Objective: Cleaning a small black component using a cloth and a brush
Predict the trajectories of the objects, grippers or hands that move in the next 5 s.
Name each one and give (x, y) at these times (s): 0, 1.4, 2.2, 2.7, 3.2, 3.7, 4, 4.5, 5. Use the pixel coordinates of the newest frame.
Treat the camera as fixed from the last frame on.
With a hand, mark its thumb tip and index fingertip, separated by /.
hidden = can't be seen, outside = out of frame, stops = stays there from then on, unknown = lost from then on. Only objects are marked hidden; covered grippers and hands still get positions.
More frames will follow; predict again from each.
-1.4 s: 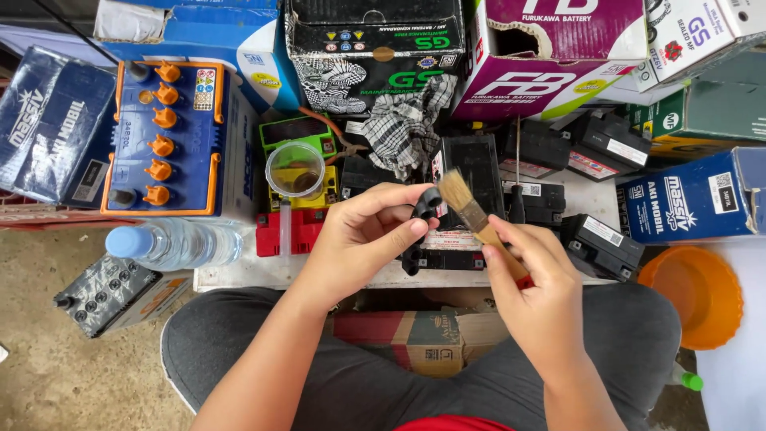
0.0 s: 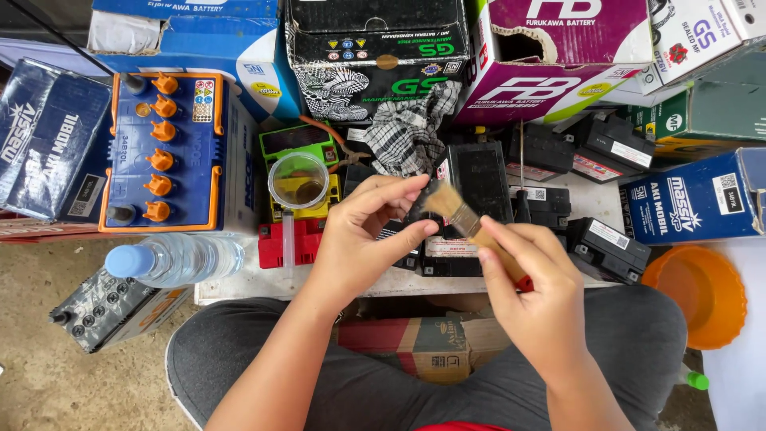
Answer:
black plastic battery cap strip: (423, 208) (410, 199) (403, 197) (402, 196) (390, 182) (393, 186) (399, 190) (395, 190) (401, 191)
wooden-handled paintbrush: (475, 231) (456, 231) (465, 232) (449, 242) (444, 262) (468, 226) (452, 244) (453, 242) (463, 232)
left hand: (430, 228)/(425, 180) (406, 200)/(401, 160) (399, 197)/(393, 156) (399, 196)/(391, 155) (386, 187)/(374, 148) (398, 199)/(387, 148) (409, 208)/(406, 177) (406, 205)/(403, 173) (395, 196)/(393, 164)
right hand: (487, 249)/(487, 218) (480, 252)/(471, 225) (486, 253)/(481, 228) (470, 259)/(460, 235) (465, 280)/(451, 254) (489, 249)/(482, 220) (473, 264)/(462, 232) (474, 261)/(463, 232) (482, 255)/(476, 226)

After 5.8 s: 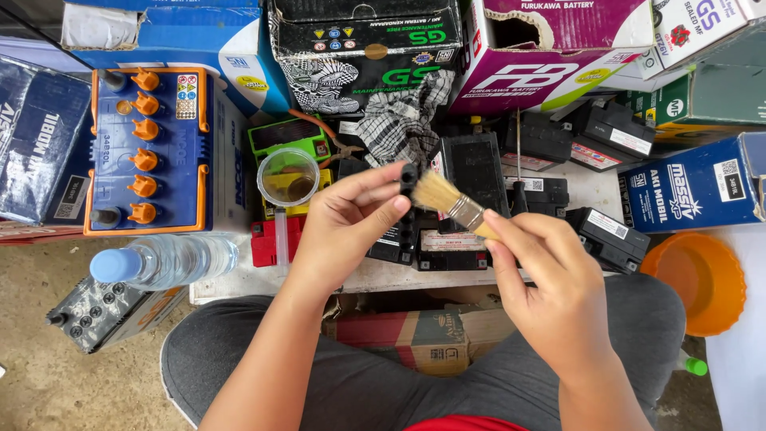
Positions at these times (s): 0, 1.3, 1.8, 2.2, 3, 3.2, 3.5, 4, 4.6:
black plastic battery cap strip: (408, 210) (387, 180) (393, 184) (412, 184) (414, 181) (424, 196) (419, 198) (421, 196) (405, 178)
wooden-handled paintbrush: (474, 219) (444, 263) (450, 249) (449, 241) (462, 231) (473, 223) (487, 222) (492, 219) (453, 242)
left hand: (404, 206)/(401, 167) (389, 198)/(393, 150) (394, 204)/(395, 169) (410, 213)/(411, 170) (411, 211)/(408, 163) (419, 222)/(424, 175) (417, 219)/(425, 177) (414, 218)/(404, 154) (400, 208)/(395, 176)
right hand: (498, 237)/(492, 214) (468, 286)/(454, 257) (470, 272)/(461, 243) (469, 268)/(458, 236) (483, 254)/(470, 226) (493, 245)/(481, 218) (503, 249)/(493, 219) (504, 246)/(505, 220) (471, 267)/(466, 245)

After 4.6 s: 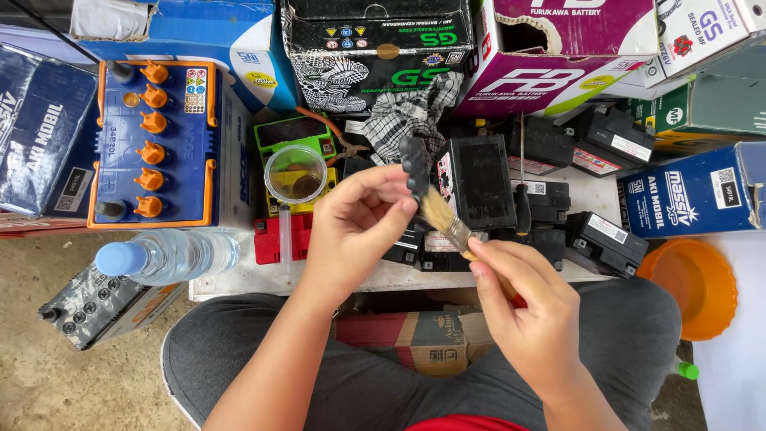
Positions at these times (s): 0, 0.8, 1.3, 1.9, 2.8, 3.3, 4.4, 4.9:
black plastic battery cap strip: (415, 176) (418, 166) (425, 183) (421, 178) (442, 211) (438, 208) (442, 211) (429, 208)
wooden-handled paintbrush: (462, 241) (454, 235) (469, 226) (454, 230) (486, 201) (484, 204) (488, 200) (474, 214)
left hand: (410, 206)/(406, 174) (409, 198)/(411, 155) (412, 199)/(414, 152) (409, 197)/(411, 152) (435, 216)/(447, 175) (430, 214)/(438, 172) (433, 217)/(445, 179) (417, 209)/(429, 170)
right hand: (479, 265)/(474, 243) (480, 260)/(470, 227) (494, 254)/(484, 218) (479, 257)/(469, 222) (506, 228)/(502, 195) (505, 230)/(499, 195) (508, 230)/(506, 195) (498, 242)/(494, 207)

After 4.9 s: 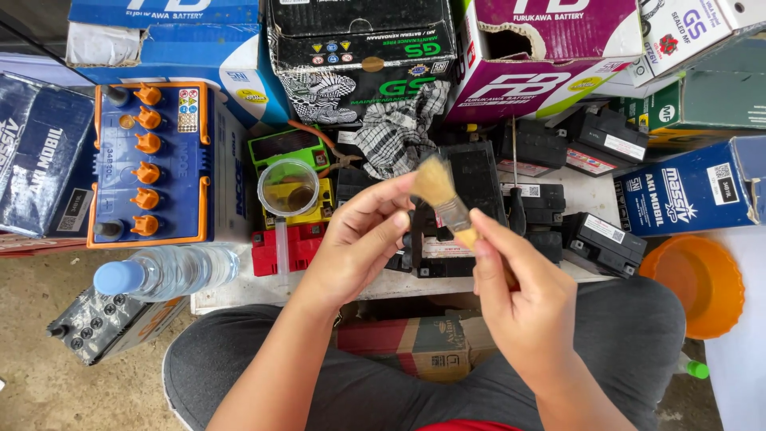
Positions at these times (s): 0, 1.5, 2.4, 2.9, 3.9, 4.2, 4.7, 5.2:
black plastic battery cap strip: (416, 218) (421, 190) (417, 210) (416, 196) (415, 203) (411, 192) (407, 205) (414, 189)
wooden-handled paintbrush: (460, 224) (462, 246) (481, 209) (474, 229) (482, 217) (481, 227) (474, 222) (482, 219)
left hand: (405, 220)/(416, 180) (404, 211)/(416, 173) (407, 213)/(416, 176) (417, 224)/(416, 176) (420, 225)/(421, 180) (415, 214)/(411, 170) (420, 218)/(421, 181) (397, 203)/(406, 173)
right hand: (483, 251)/(478, 216) (475, 267)/(481, 233) (487, 231)/(515, 191) (483, 249)/(506, 211) (494, 236)/(514, 196) (493, 249)/(514, 204) (484, 242)/(505, 199) (493, 239)/(513, 199)

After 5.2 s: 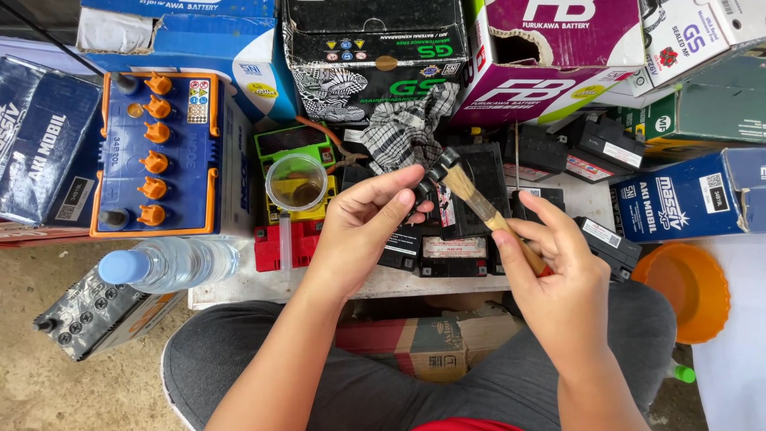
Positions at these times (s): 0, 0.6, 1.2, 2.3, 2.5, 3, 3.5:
black plastic battery cap strip: (425, 186) (423, 180) (414, 169) (396, 170) (398, 170) (421, 194) (428, 196)
wooden-handled paintbrush: (492, 217) (489, 219) (470, 242) (469, 256) (474, 245) (473, 223) (474, 223)
left hand: (409, 199)/(417, 170) (407, 195)/(408, 159) (405, 197)/(402, 155) (395, 189)/(399, 151) (393, 187)/(399, 153) (417, 215)/(418, 174) (421, 215)/(428, 175)
right hand: (503, 237)/(524, 198) (499, 240)/(522, 200) (482, 260)/(501, 216) (482, 275)/(494, 231) (486, 264)/(502, 221) (484, 243)/(505, 203) (484, 244)/(509, 202)

